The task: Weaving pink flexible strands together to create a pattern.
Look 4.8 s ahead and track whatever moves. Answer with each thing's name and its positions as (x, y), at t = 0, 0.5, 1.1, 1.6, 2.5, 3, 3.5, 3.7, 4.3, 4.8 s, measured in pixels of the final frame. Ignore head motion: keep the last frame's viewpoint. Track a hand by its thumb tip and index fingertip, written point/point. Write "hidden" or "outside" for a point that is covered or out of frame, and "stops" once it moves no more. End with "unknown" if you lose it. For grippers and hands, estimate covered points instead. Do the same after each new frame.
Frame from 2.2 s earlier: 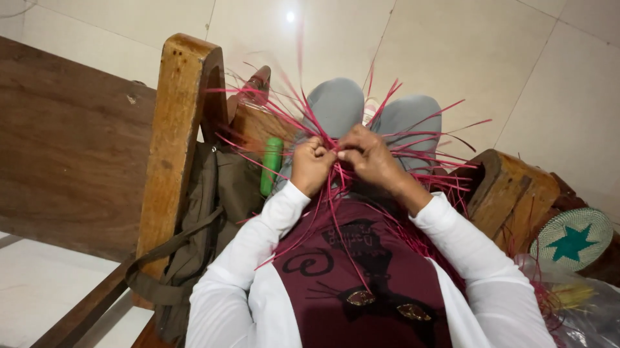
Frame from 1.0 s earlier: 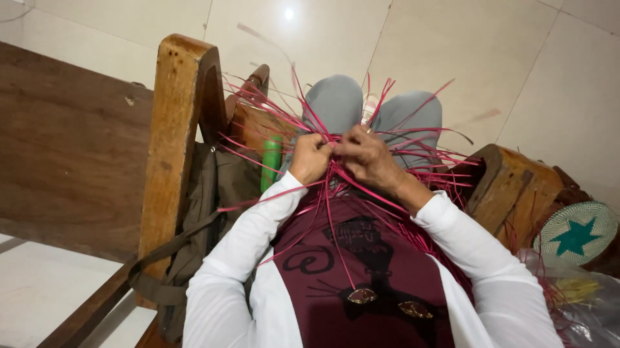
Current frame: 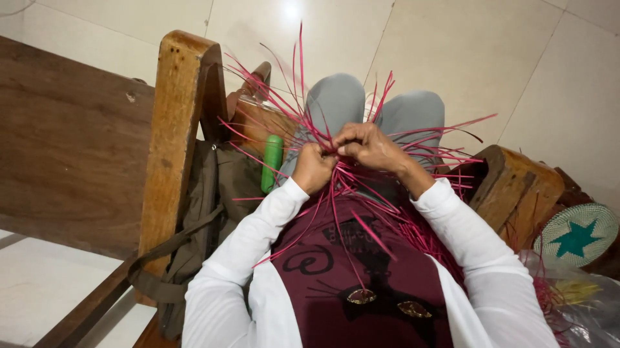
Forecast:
left hand: (337, 156)/(343, 151) (339, 154)/(341, 153) (339, 151)/(343, 152) (335, 153)/(329, 163) (326, 151)/(331, 154) (327, 153)/(333, 153) (327, 153)/(334, 153) (330, 153)/(334, 153) (329, 154)/(332, 157) (327, 155)/(328, 158)
right hand: (338, 151)/(333, 151) (343, 149)/(349, 150) (350, 170)/(353, 166) (351, 145)/(344, 144) (332, 163)/(326, 156) (338, 163)/(328, 148) (335, 161)/(331, 160) (338, 158)/(333, 158) (331, 161)/(329, 158) (336, 164)/(336, 165)

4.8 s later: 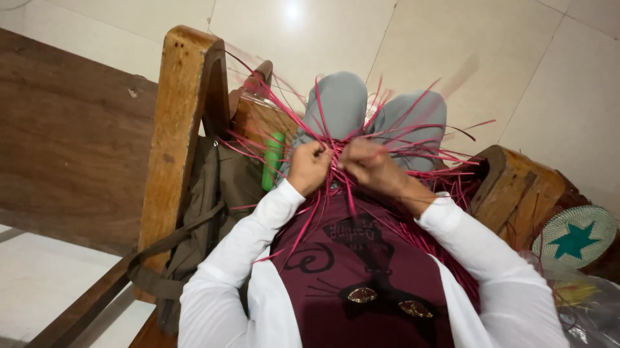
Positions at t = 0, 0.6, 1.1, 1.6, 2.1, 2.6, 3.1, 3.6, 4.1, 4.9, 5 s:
left hand: (329, 152)/(330, 155) (332, 150)/(335, 149) (335, 140)/(336, 140) (339, 141)/(335, 138) (332, 137)/(331, 146) (336, 140)/(335, 142) (332, 140)/(328, 143) (334, 139)/(338, 142) (336, 148)/(329, 155) (325, 148)/(329, 153) (325, 147)/(329, 151)
right hand: (338, 161)/(339, 162) (346, 163)/(351, 160) (333, 171)/(335, 168) (339, 144)/(336, 138) (320, 155)/(316, 154) (337, 147)/(333, 142) (342, 136)/(334, 128) (343, 153)/(338, 153) (329, 122)/(330, 121) (333, 154)/(326, 144) (335, 140)/(338, 145)

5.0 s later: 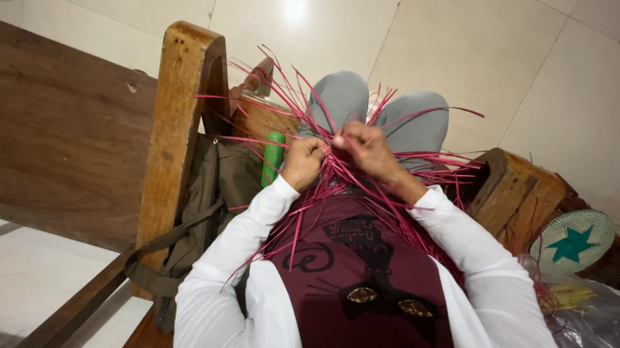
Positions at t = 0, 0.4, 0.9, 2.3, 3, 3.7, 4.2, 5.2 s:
left hand: (326, 146)/(330, 151) (329, 148)/(334, 150) (331, 149)/(334, 147) (330, 152)/(331, 155) (332, 150)/(334, 156) (330, 138)/(328, 145) (323, 134)/(328, 150) (334, 142)/(332, 143)
right hand: (336, 139)/(339, 145) (335, 153)/(330, 151) (338, 134)/(335, 130) (336, 156)/(335, 155) (328, 181)/(344, 180) (343, 155)/(339, 161) (328, 174)/(334, 164) (336, 175)/(343, 161)

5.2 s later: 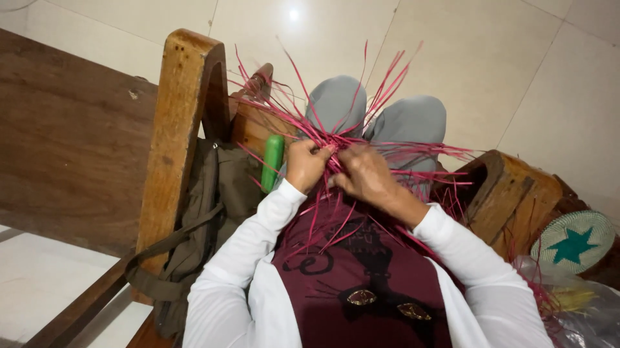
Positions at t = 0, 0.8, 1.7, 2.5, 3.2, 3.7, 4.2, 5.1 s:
left hand: (331, 145)/(330, 146) (325, 141)/(322, 140) (321, 140)/(314, 126) (320, 153)/(311, 145) (320, 147)/(322, 148) (325, 151)/(327, 152) (328, 157)/(330, 156) (330, 158)/(330, 158)
right hand: (334, 177)/(340, 164) (332, 147)/(330, 144) (330, 150)/(325, 146) (327, 154)/(318, 139) (327, 158)/(319, 141) (333, 144)/(327, 139) (328, 135)/(329, 138) (343, 137)/(350, 116)

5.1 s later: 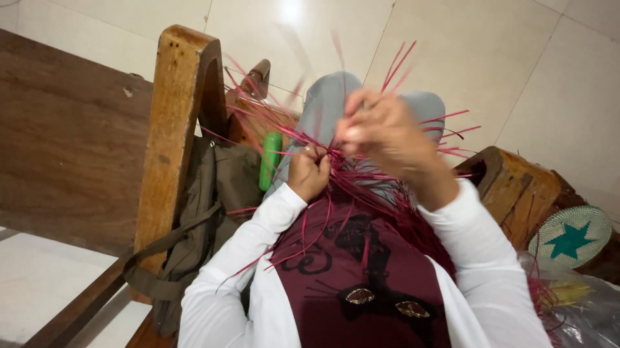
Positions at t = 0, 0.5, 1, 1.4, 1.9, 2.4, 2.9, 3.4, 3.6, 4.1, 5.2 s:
pink strand weaving: (335, 159) (334, 158) (327, 158) (332, 160) (323, 159) (321, 158) (330, 161) (327, 159) (325, 158) (327, 160) (333, 159)
left hand: (329, 156)/(328, 156) (325, 151)/(326, 152) (333, 149)/(334, 148) (329, 150)/(329, 151) (314, 155)/(319, 157) (315, 154)/(319, 157) (323, 157)/(325, 159) (319, 154)/(320, 150) (322, 152)/(322, 149) stops
right hand: (342, 135)/(349, 114) (354, 114)/(361, 109) (328, 166)/(329, 162) (353, 166)/(341, 165) (334, 155)/(324, 149) (319, 153)/(315, 144) (327, 154)/(326, 148) (333, 160)/(329, 147) (329, 154)/(320, 140) (332, 156)/(323, 156) (339, 169)/(341, 172)

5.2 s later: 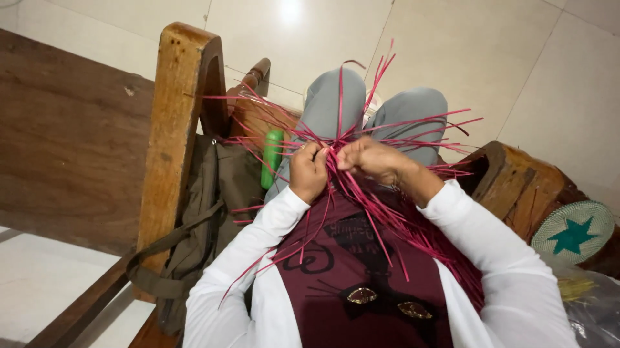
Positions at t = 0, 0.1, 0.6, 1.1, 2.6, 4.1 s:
left hand: (325, 148)/(326, 155) (329, 150)/(326, 157) (328, 149)/(328, 155) (332, 148)/(326, 155) (317, 158)/(318, 161) (332, 152)/(334, 149)
right hand: (340, 165)/(342, 168) (338, 154)/(341, 158) (336, 138)/(337, 130) (336, 149)/(337, 150) (321, 155)/(319, 158) (319, 134)/(325, 133)

